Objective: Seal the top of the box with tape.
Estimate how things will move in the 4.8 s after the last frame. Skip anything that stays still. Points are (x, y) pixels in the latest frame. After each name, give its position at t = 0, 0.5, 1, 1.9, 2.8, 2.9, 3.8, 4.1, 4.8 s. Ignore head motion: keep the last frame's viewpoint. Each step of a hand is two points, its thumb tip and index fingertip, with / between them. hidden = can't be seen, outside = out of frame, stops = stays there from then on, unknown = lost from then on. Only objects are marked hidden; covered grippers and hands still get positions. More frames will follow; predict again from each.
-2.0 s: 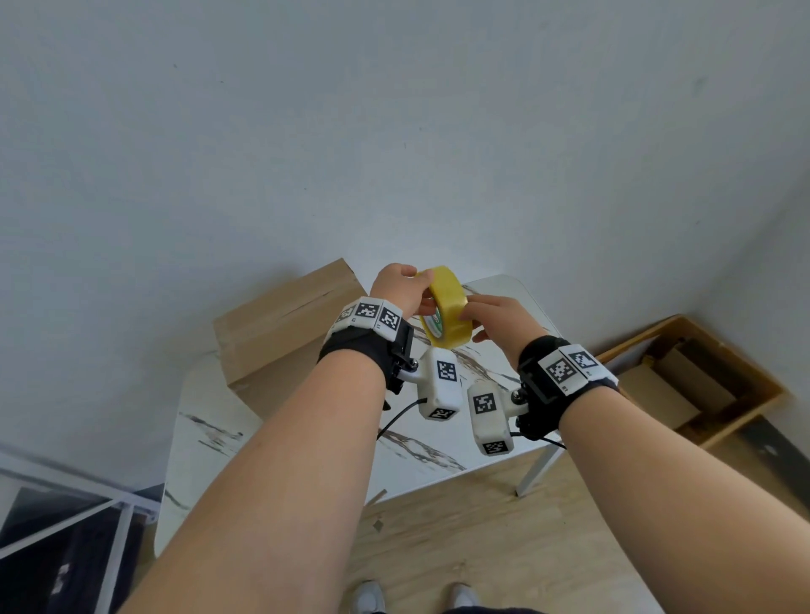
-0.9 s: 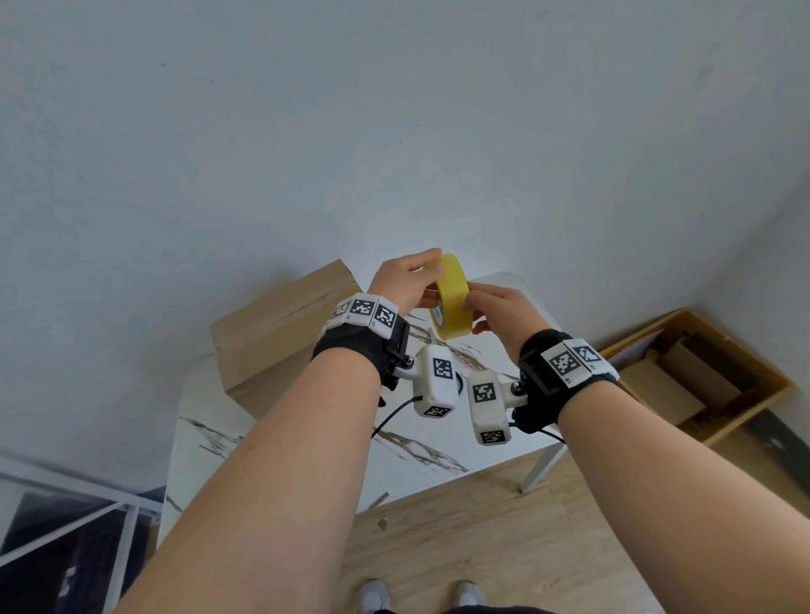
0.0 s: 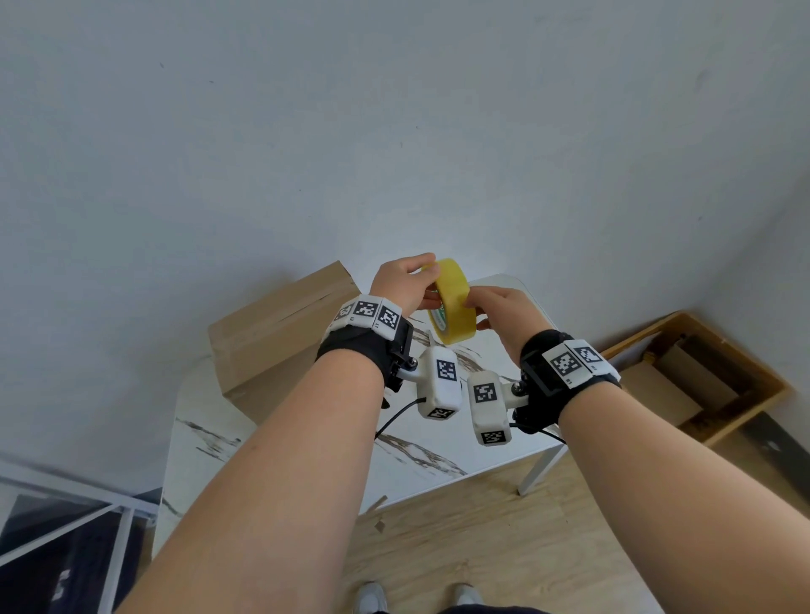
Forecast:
yellow tape roll: (452, 301) (456, 301) (454, 302) (457, 298) (457, 294) (458, 294) (462, 303) (464, 306) (464, 314)
left hand: (438, 271)/(435, 259) (450, 284)/(448, 259) (437, 270)/(433, 259) (438, 274)/(427, 261) (442, 265)/(431, 253) (443, 265)/(431, 253) (440, 262)/(448, 273) (446, 276)/(452, 272) (433, 274)/(436, 277)
right hand: (466, 300)/(453, 304) (467, 295)/(463, 304) (467, 299)/(456, 306) (471, 298)/(469, 299) (474, 299)/(452, 284) (474, 302)/(452, 284) (461, 301)/(449, 293) (457, 301)/(449, 295) (457, 295)/(457, 304)

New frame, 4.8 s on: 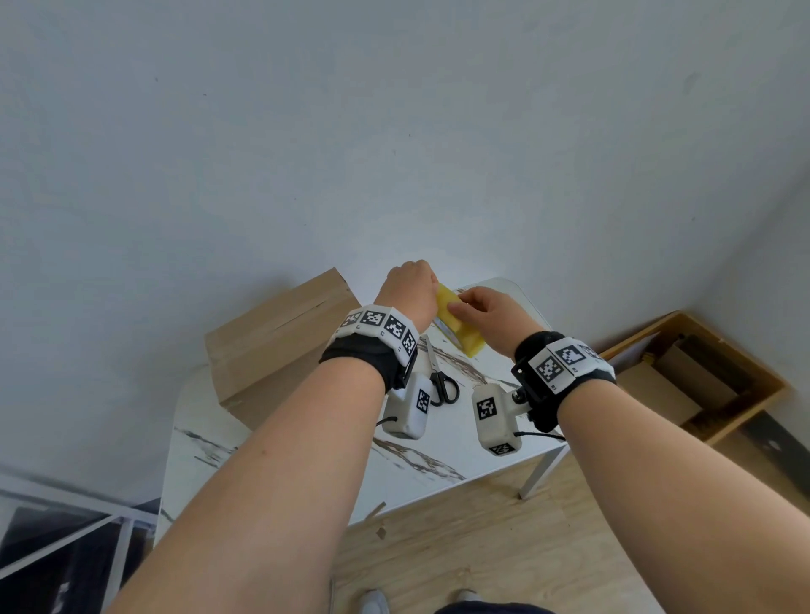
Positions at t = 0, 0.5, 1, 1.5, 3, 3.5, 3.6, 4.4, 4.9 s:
yellow tape roll: (458, 319) (466, 361) (445, 364) (427, 356) (419, 345) (428, 368) (421, 366) (412, 365) (404, 365)
brown cardboard box: (281, 347) (281, 347) (281, 347) (276, 349) (231, 352) stops
left hand: (427, 280)/(430, 283) (418, 292)/(429, 291) (393, 287)/(402, 288) (369, 303)/(353, 264) (370, 283)/(367, 293) (353, 270)/(350, 282) (348, 267)/(346, 282) (315, 255)/(290, 272) (312, 269)/(300, 287)
right hand: (450, 301)/(452, 309) (447, 310)/(448, 313) (426, 315)/(420, 317) (412, 319)/(410, 323) (399, 291)/(413, 308) (401, 321)/(427, 348) (403, 316)/(427, 349) (391, 320)/(410, 344) (383, 328)/(403, 344)

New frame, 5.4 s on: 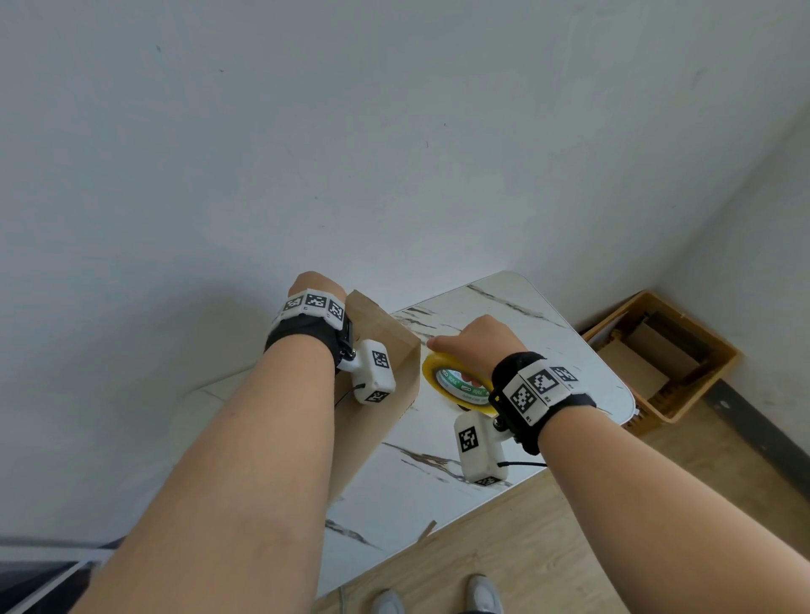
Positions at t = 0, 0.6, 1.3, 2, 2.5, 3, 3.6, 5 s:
yellow tape roll: (461, 382) (453, 386) (446, 390) (447, 390) (447, 395) (449, 394) (431, 363) (448, 347)
brown cardboard box: (358, 405) (358, 405) (358, 405) (361, 418) (361, 423) (367, 431) (363, 442) (394, 429)
left hand: (338, 295)/(326, 295) (361, 294)/(366, 300) (363, 297)/(362, 299) (383, 320)/(395, 316) (402, 343)/(402, 333) (412, 346)/(402, 340) (396, 334)/(374, 332) (412, 329)/(396, 327)
right hand: (432, 343)/(458, 359) (416, 348)/(452, 367) (413, 337)/(445, 375) (414, 338)/(450, 370) (420, 349)/(442, 375) (420, 348)/(451, 378) (423, 333)/(432, 338) (473, 380)/(477, 388)

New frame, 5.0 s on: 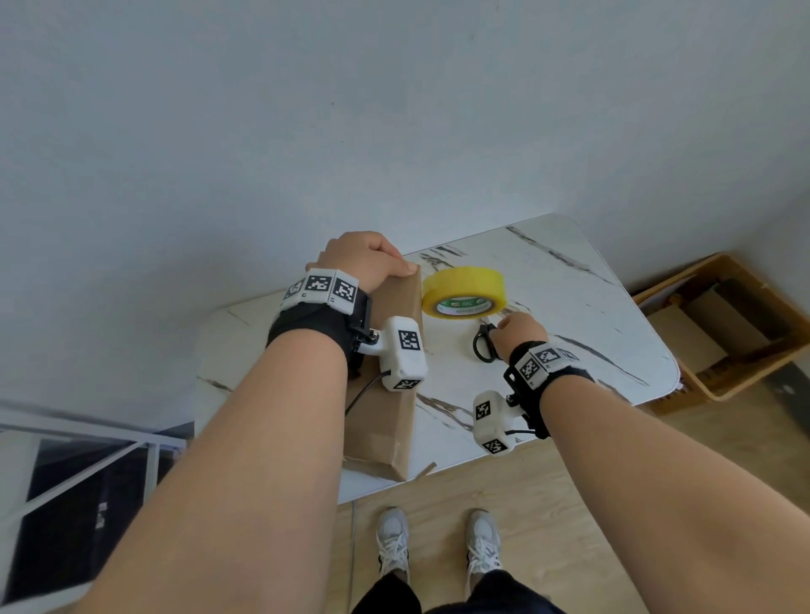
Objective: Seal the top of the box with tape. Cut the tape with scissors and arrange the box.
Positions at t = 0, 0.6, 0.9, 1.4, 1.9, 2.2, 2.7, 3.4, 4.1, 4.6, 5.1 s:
yellow tape roll: (463, 292) (463, 292) (463, 292) (436, 258) (435, 254) (432, 246) (436, 248) (436, 243) (440, 244) (438, 236) (440, 225)
brown cardboard box: (381, 373) (389, 366) (385, 365) (377, 343) (387, 350) (391, 351) (384, 349) (391, 357) stops
black-handled scissors: (487, 338) (484, 344) (489, 344) (488, 276) (442, 282) (448, 296) (424, 275) (435, 275) (438, 276) (436, 275) (445, 265)
left hand: (427, 266)/(411, 263) (427, 263)/(414, 260) (427, 263)/(415, 260) (403, 240)/(383, 243) (386, 232)/(383, 233) (379, 237)/(389, 244) (377, 240)/(388, 243) (422, 230)/(409, 218) (435, 254)/(418, 233) (431, 233)/(411, 222) (438, 224)/(403, 215)
right hand: (495, 330)/(498, 340) (485, 339)/(497, 349) (490, 345)/(499, 363) (468, 302)/(478, 306) (423, 268)/(440, 312) (434, 279)/(450, 314) (404, 258)/(423, 296) (415, 258)/(434, 297) (410, 260)/(431, 300) (412, 262)/(435, 300) (416, 255)/(446, 285)

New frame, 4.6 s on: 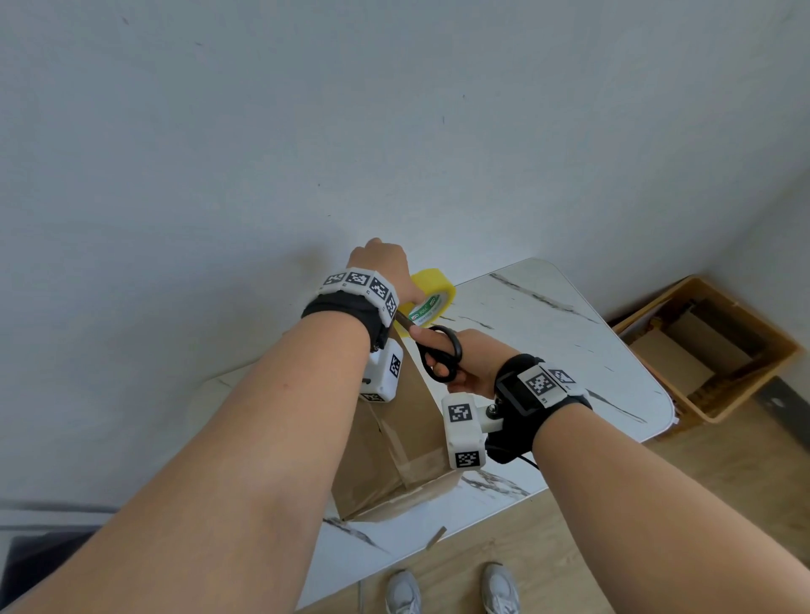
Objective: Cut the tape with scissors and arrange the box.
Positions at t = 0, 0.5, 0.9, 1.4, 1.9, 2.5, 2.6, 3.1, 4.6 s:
yellow tape roll: (427, 297) (428, 288) (421, 270) (439, 284) (448, 288) (477, 327) (497, 337) (497, 376) (490, 417)
black-handled scissors: (432, 346) (439, 337) (446, 355) (498, 361) (491, 395) (491, 395) (491, 395) (491, 395) hidden
left hand: (420, 295)/(399, 286) (427, 288)/(392, 280) (426, 267)/(391, 268) (433, 282)/(408, 273) (441, 292)/(435, 275) (382, 280)/(400, 261) (363, 287)/(377, 264) (340, 310)/(349, 291) (367, 311)/(367, 304)
right hand: (406, 330)/(431, 364) (409, 323)/(440, 349) (415, 348)/(454, 373) (499, 366)/(508, 388) (493, 361)/(499, 343) (473, 343)/(484, 330) (492, 355)/(485, 345) (484, 398)/(485, 392) (393, 316)/(392, 317)

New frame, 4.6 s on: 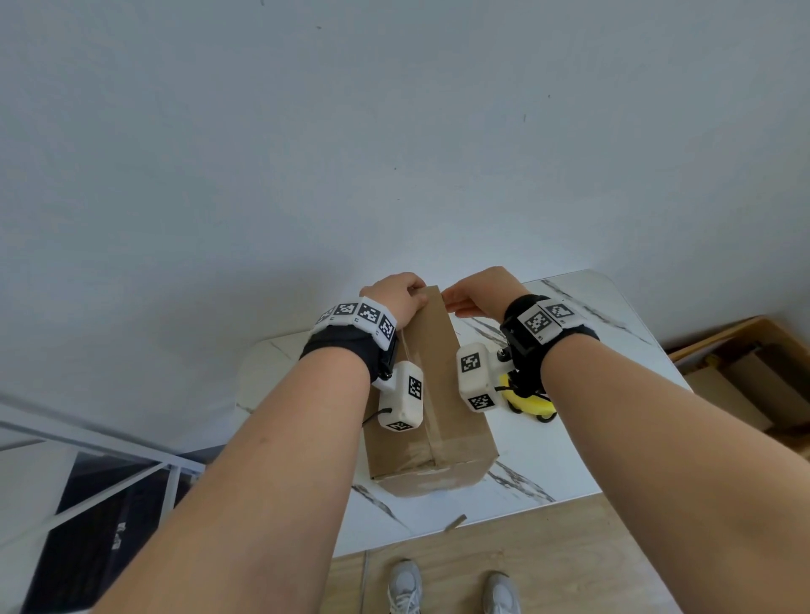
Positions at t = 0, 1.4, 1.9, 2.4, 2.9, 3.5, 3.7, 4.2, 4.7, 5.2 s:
brown cardboard box: (428, 392) (422, 393) (391, 370) (391, 402) (380, 409) (372, 408) (374, 407) (372, 388) (350, 366) (326, 329)
left hand: (423, 293)/(422, 287) (370, 304)/(357, 338) (383, 276)/(384, 272) (369, 397)/(382, 386) (318, 431)/(301, 424) (317, 432)/(298, 438) (318, 430)/(300, 441) (319, 423)/(294, 420) (296, 443)/(292, 435) (269, 391)/(275, 373)
right hand: (446, 301)/(445, 302) (455, 300)/(434, 278) (421, 305)/(427, 299) (457, 364)/(449, 352) (448, 419)/(456, 407) (435, 448)/(436, 427) (447, 461)/(443, 424) (452, 426)/(451, 392) (413, 412)/(432, 386) (392, 362)/(411, 339)

